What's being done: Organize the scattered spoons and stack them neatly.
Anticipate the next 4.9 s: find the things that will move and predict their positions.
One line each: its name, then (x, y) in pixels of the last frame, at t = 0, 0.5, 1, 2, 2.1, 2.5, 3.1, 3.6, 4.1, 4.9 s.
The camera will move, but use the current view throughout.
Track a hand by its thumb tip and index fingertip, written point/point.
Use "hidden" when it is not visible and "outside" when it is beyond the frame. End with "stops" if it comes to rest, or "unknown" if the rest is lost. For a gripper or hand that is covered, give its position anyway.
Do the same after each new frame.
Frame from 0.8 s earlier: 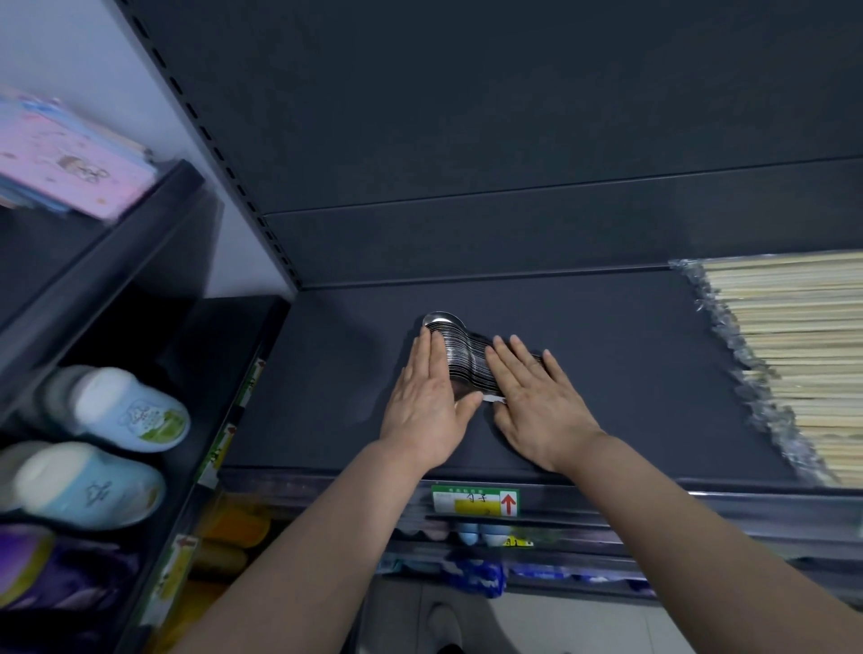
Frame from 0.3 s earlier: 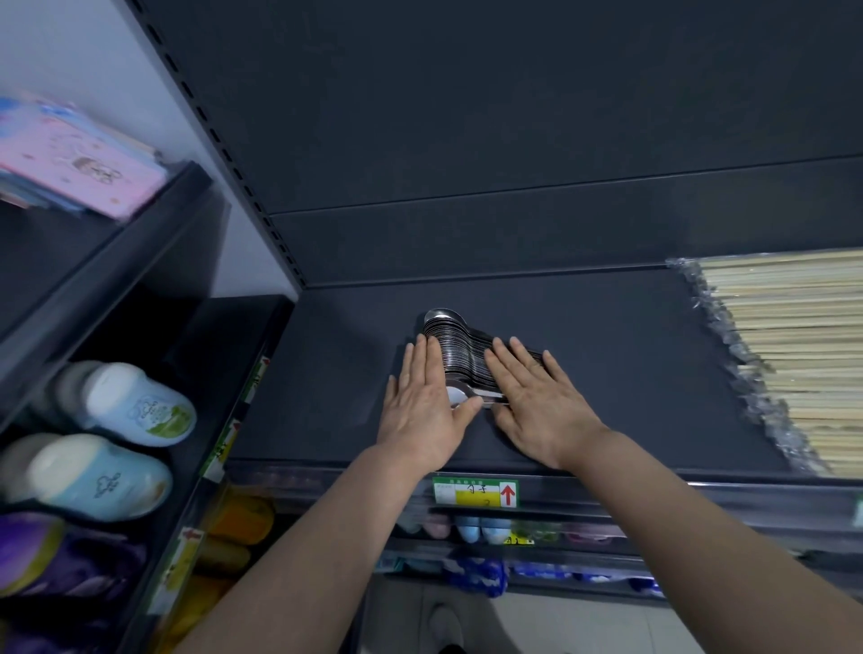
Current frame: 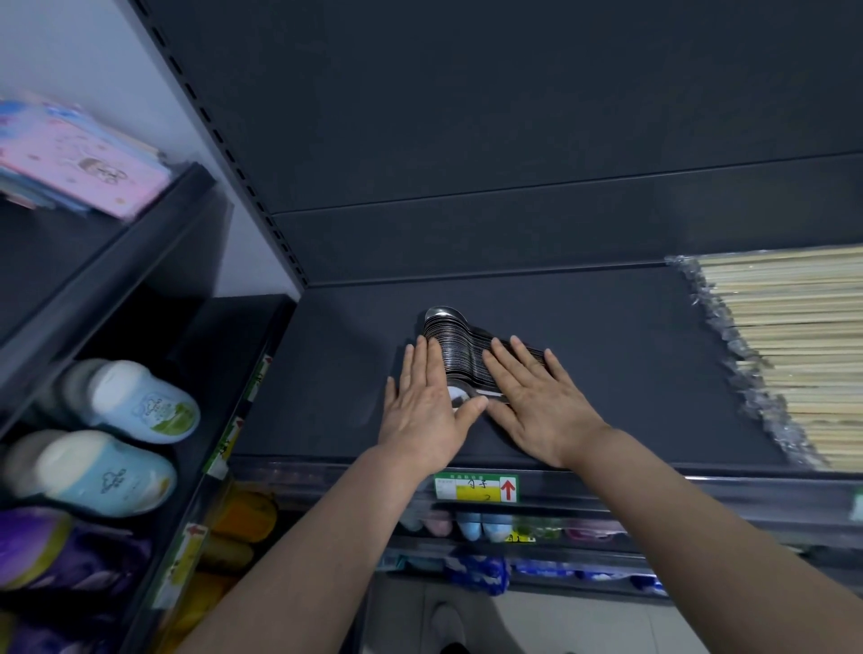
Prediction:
stack of metal spoons: (468, 359) (469, 364) (471, 368) (473, 375) (473, 377) stops
left hand: (480, 390)/(430, 334) (478, 403)/(429, 342) (482, 409)/(428, 348) (481, 419)/(424, 363) (479, 420)/(424, 364) (483, 428)/(422, 371) (472, 435)/(424, 382) (463, 389)/(417, 336) (476, 389)/(431, 334) (474, 370)/(433, 320)
right hand: (483, 398)/(485, 344) (486, 405)/(487, 350) (496, 419)/(485, 355) (490, 429)/(486, 371) (491, 430)/(485, 372) (492, 434)/(486, 377) (505, 458)/(483, 390) (497, 411)/(492, 360) (488, 398)/(485, 351) (495, 383)/(498, 340)

